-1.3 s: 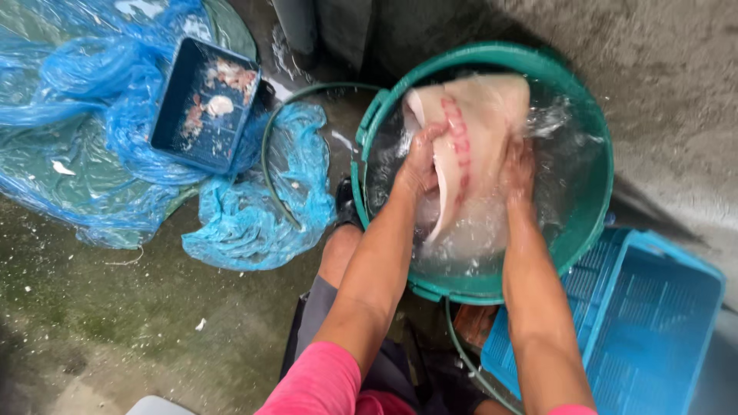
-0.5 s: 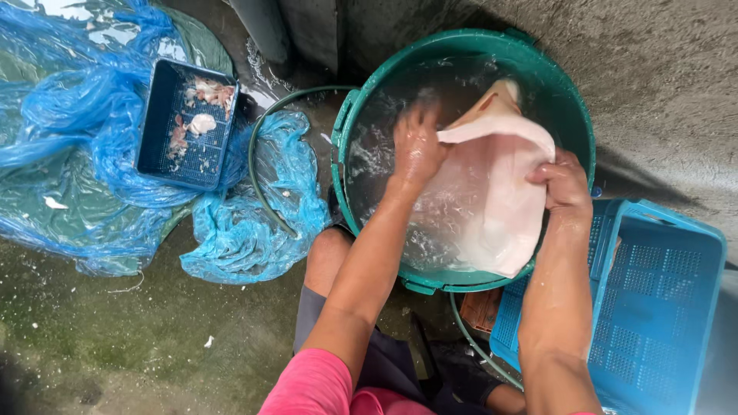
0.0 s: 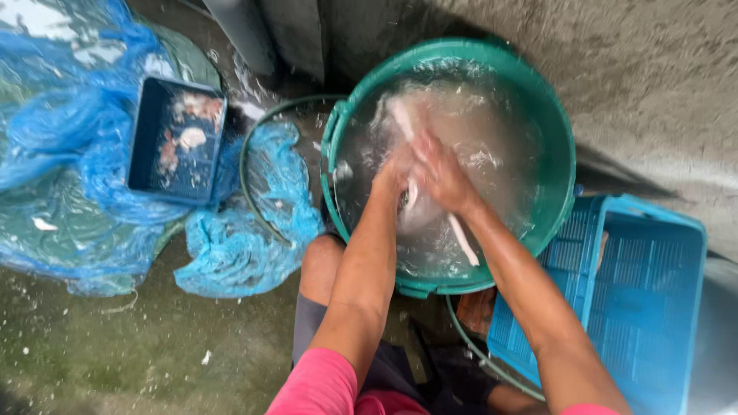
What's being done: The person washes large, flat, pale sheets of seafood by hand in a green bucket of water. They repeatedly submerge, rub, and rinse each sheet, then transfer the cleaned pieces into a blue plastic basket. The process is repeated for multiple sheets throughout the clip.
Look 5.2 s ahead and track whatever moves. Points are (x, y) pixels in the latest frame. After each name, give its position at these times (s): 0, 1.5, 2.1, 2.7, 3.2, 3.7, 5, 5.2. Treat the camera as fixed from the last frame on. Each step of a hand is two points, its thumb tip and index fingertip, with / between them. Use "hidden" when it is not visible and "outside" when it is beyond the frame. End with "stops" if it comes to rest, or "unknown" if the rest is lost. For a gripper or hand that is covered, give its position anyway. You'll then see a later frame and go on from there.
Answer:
pale sheet with red stamp: (438, 161) hidden hidden hidden hidden (451, 228) (473, 175) (476, 168)
long tan sheet with small slit: hidden (461, 176) (439, 173) (433, 147) (440, 149) (517, 146) (446, 182) (446, 182)
left hand: (425, 150)/(418, 155) (398, 118)/(421, 114) (399, 122)/(422, 118) (408, 129)/(426, 126) (417, 129)/(432, 127) (406, 108)/(419, 106) (490, 185)/(475, 171) (486, 163)/(457, 143)
right hand: (419, 166)/(417, 137) (444, 230)/(483, 191) (432, 165)/(455, 130) (423, 146)/(437, 123) (463, 155)/(464, 145) (557, 128)/(567, 95) (466, 164)/(465, 161) (479, 161)/(490, 150)

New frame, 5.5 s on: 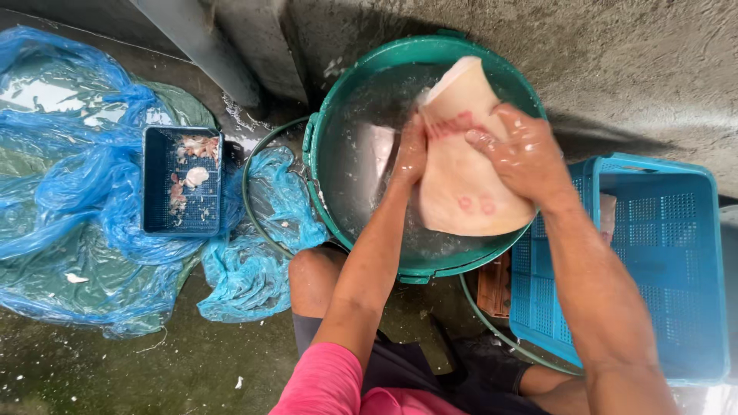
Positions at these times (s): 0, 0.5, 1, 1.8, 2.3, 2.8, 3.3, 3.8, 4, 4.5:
pale sheet with red stamp: (470, 156) (449, 141) (413, 141) (430, 148) (471, 140) (499, 122) (493, 114) (531, 116) (576, 131) (727, 235)
left hand: (415, 112)/(419, 104) (375, 125)/(403, 116) (397, 128)/(393, 133) (410, 133)/(410, 135) (418, 136)/(418, 142) (442, 132)/(450, 125) (436, 130)/(446, 119) (449, 133)/(460, 123) (478, 147)/(484, 134) (599, 207)/(595, 188)
right hand: (470, 138)/(487, 122) (546, 110)/(522, 100) (427, 124)/(435, 113) (467, 140)/(463, 144) (524, 101)/(548, 101) (514, 86)/(566, 92) (527, 89)/(579, 88) (599, 100)/(652, 91) (671, 131)/(717, 117) outside

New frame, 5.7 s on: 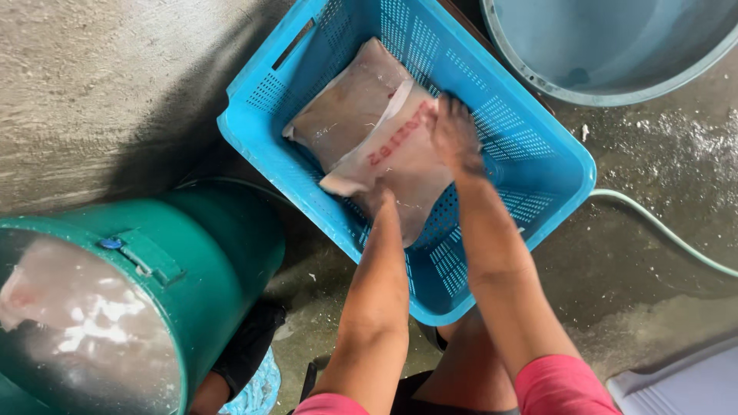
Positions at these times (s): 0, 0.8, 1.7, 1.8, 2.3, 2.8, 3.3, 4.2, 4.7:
narrow orange-tan sheet: (63, 294) (63, 294) (63, 294) (63, 294) (87, 312) (141, 302) (182, 320) (131, 316) (127, 322)
left hand: (380, 170)/(365, 193) (400, 147)/(370, 120) (30, 364)/outside (39, 371)/outside (76, 348)/(94, 336) (69, 349)/(98, 321) (131, 312)/(136, 300) (135, 317)/(135, 305) (126, 311)/(136, 298)
right hand: (422, 113)/(441, 93) (396, 142)/(418, 113) (63, 327)/outside (70, 379)/outside (109, 321)/(100, 313) (152, 314)/(179, 298) (104, 341)/(99, 321) (44, 369)/(28, 340) (65, 406)/(36, 390)

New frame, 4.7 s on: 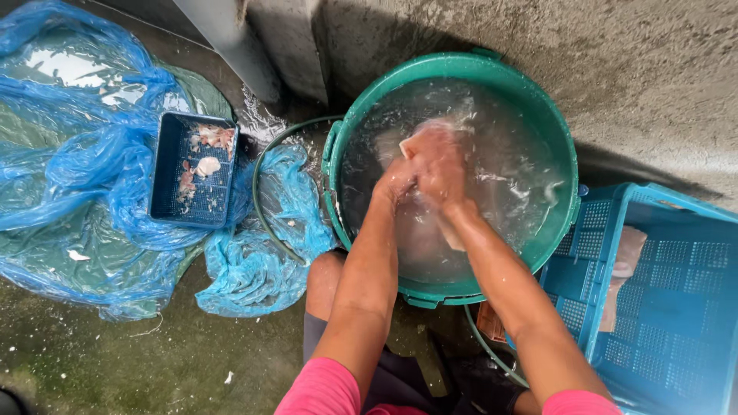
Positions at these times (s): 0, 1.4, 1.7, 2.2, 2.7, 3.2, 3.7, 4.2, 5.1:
narrow orange-tan sheet: (438, 173) (465, 160) (532, 149) outside (701, 390) (564, 355) (584, 360) (601, 367) (601, 367)
left hand: (424, 163)/(428, 164) (454, 190)/(459, 171) (486, 160)/(487, 148) (674, 235)/(675, 214) (693, 358)/(696, 347) (559, 339)/(558, 327) (588, 358)/(582, 344) (619, 358)/(647, 344) (438, 178)/(412, 165)
right hand: (411, 165)/(409, 138) (484, 154)/(483, 133) (537, 164)/(545, 138) (722, 283)/(733, 261) (679, 399)/(677, 394) (569, 359)/(566, 369) (581, 354)/(583, 374) (624, 351)/(631, 358) (472, 170)/(500, 153)

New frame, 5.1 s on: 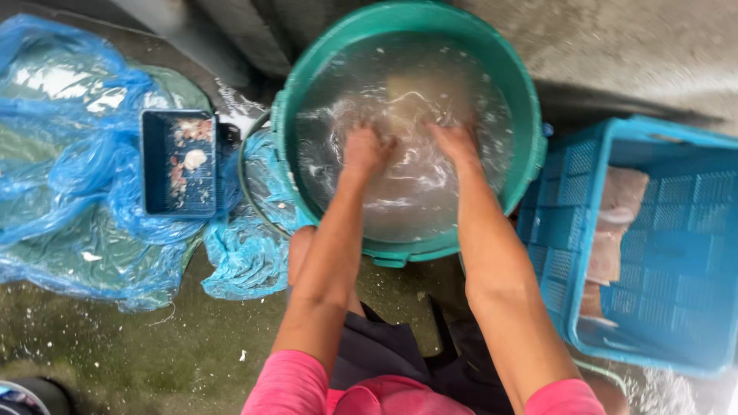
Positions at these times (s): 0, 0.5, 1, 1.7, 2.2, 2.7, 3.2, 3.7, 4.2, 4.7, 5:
pale peach triangular sheet: hidden (467, 119) (448, 94) (409, 180) (418, 195) (398, 129) (395, 144) (410, 135) (399, 132) (406, 142) (406, 147)
left hand: (394, 137)/(370, 128) (411, 151)/(401, 146) (431, 135)/(397, 98) (400, 159)/(396, 150) (419, 177)/(422, 165) (389, 144)/(390, 133) (367, 122)/(368, 118) (394, 125)/(399, 115) (398, 106)/(413, 115) (406, 124)/(414, 130) (382, 118)/(355, 95)
right hand: (426, 124)/(455, 103) (460, 105)/(464, 104) (443, 91)/(447, 65) (402, 136)/(399, 110) (432, 111)/(424, 111) (377, 144)/(386, 124) (408, 126)/(419, 110) (444, 164)/(440, 136) (428, 99)/(438, 78) (418, 120)/(426, 104) (414, 178)/(408, 133)

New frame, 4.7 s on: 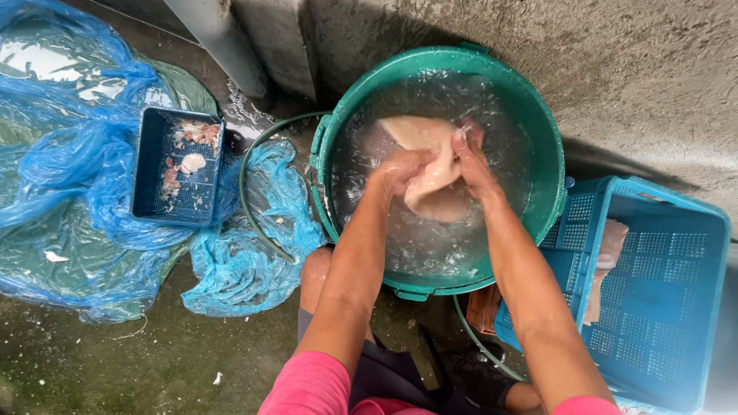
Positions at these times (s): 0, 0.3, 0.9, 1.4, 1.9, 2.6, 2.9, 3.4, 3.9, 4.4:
pale peach triangular sheet: (429, 164) (431, 169) (454, 214) (511, 129) (469, 154) (446, 152) (509, 117) (635, 203) outside (637, 328)
left hand: (431, 147)/(437, 153) (408, 138)/(385, 112) (483, 184)/(473, 175) (472, 149)/(466, 146) (423, 164)/(417, 164) (420, 156)/(425, 140) (465, 152)/(469, 126) (565, 206)/(580, 182) (706, 297)/(725, 279) (602, 305)/(612, 292)
right hand: (447, 145)/(453, 130) (436, 201)/(437, 157) (469, 203)/(467, 184) (589, 92)/(569, 110) (413, 165)/(418, 137) (471, 128)/(478, 106) (551, 131)/(568, 108) (692, 239)/(716, 230) outside (665, 355)/(664, 357)

